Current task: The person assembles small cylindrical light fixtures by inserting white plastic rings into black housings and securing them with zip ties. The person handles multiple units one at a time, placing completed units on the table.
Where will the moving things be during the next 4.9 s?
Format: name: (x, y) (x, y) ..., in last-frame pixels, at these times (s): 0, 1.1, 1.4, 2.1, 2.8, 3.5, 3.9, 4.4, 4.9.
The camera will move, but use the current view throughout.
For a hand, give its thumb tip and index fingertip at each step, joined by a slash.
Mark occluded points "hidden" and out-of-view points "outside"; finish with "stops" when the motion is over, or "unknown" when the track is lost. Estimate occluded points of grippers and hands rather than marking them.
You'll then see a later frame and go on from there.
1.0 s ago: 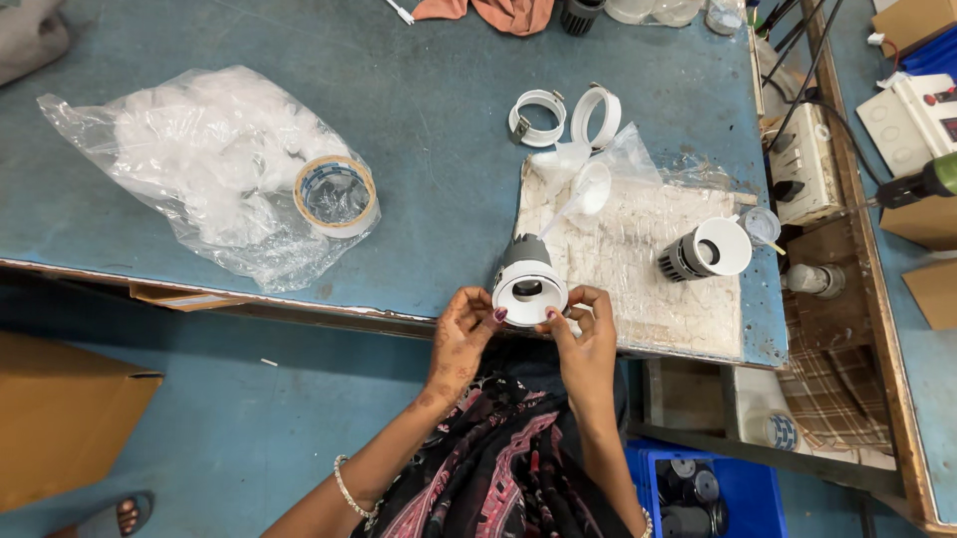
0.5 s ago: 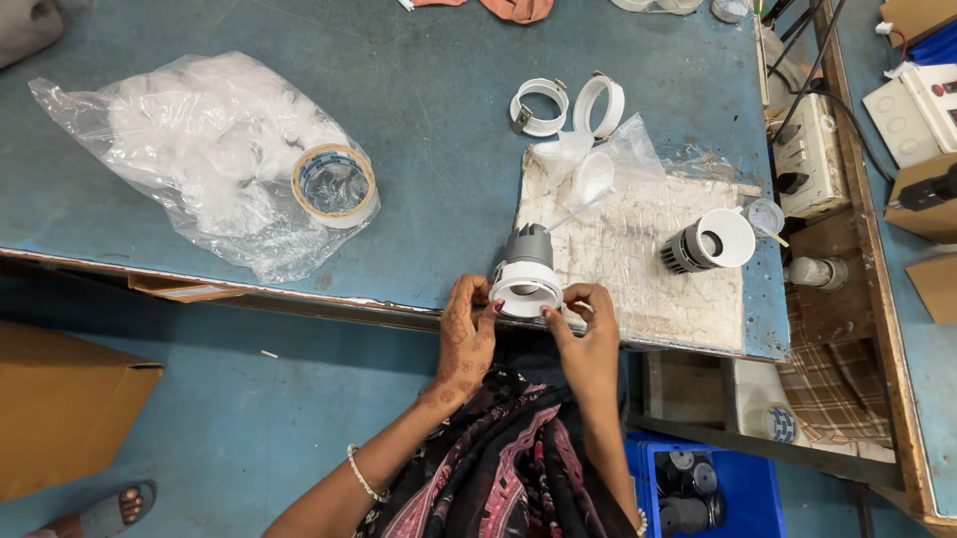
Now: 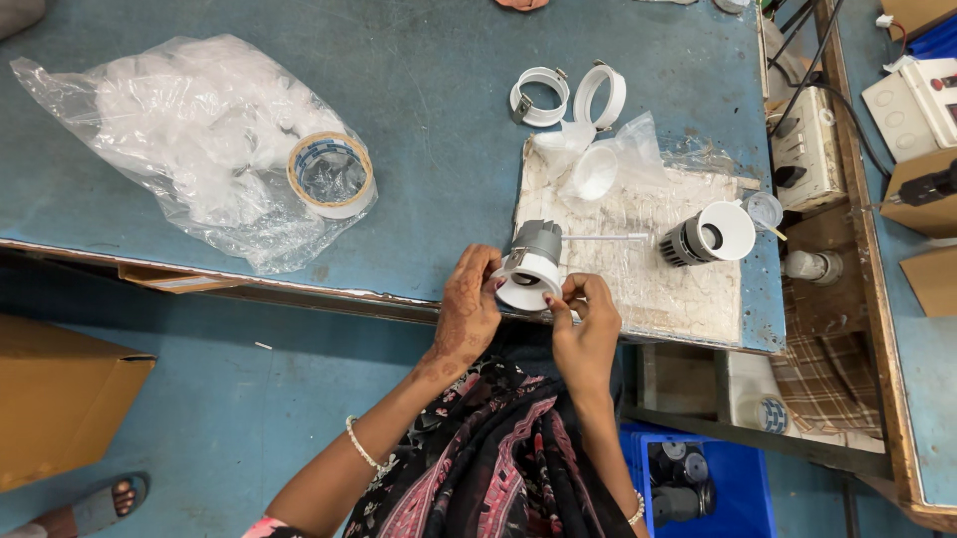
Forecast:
black and white light fixture: (531, 267) (551, 265) (556, 266) (548, 266) (424, 5) outside stops
black and white light fixture: (707, 236) (707, 236) (707, 236) (707, 236) (707, 236) (707, 236) (707, 236) (703, 226) (674, 333)
white plastic ring with clips: (540, 97) (540, 97) (540, 97) (540, 97) (540, 97) (540, 97) (539, 86) (494, 193) (534, 265)
left hand: (500, 276)/(496, 264) (529, 274)/(514, 267) (543, 259)/(534, 243) (535, 263)/(518, 246) (421, 5)/outside (525, 16)/outside (552, 105)/(522, 38) (445, 151)/(495, 147) (504, 222)/(542, 222)
right hand: (553, 296)/(564, 291) (565, 291)/(582, 287) (576, 275)/(592, 267) (566, 271)/(580, 269) (554, 246)/(557, 247) (539, 253)/(543, 258) (536, 249)/(540, 249) (663, 220)/(719, 192) (726, 309)/(665, 286)

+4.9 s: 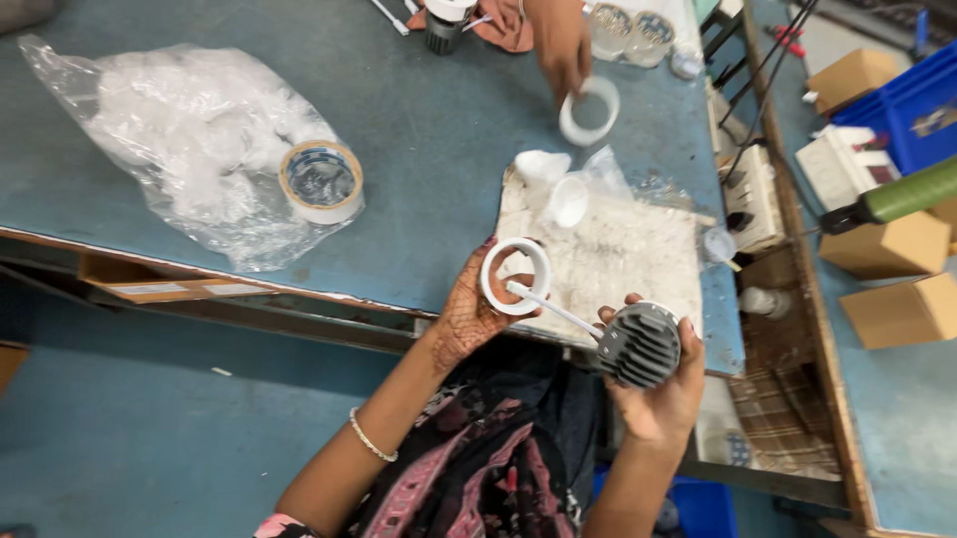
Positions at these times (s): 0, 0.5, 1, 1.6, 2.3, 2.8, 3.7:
black and white light fixture: (643, 345) (554, 299) (545, 313) (537, 305) (484, 281) (456, 286) (452, 292)
white plastic ring with clips: (514, 276) (513, 291) (509, 310) (515, 308) (478, 284) (456, 285) (452, 293)
left hand: (486, 241)/(521, 245) (495, 262)/(527, 246) (502, 260)/(535, 276) (502, 261)/(529, 268) (458, 242)/(454, 247) (439, 281)/(427, 258) (440, 295)/(431, 284)
right hand: (689, 326)/(635, 305) (574, 313)/(601, 286) (542, 352)/(545, 273) (549, 352)/(519, 278) (509, 303)/(518, 278) (471, 311)/(490, 288) (477, 310)/(487, 310)

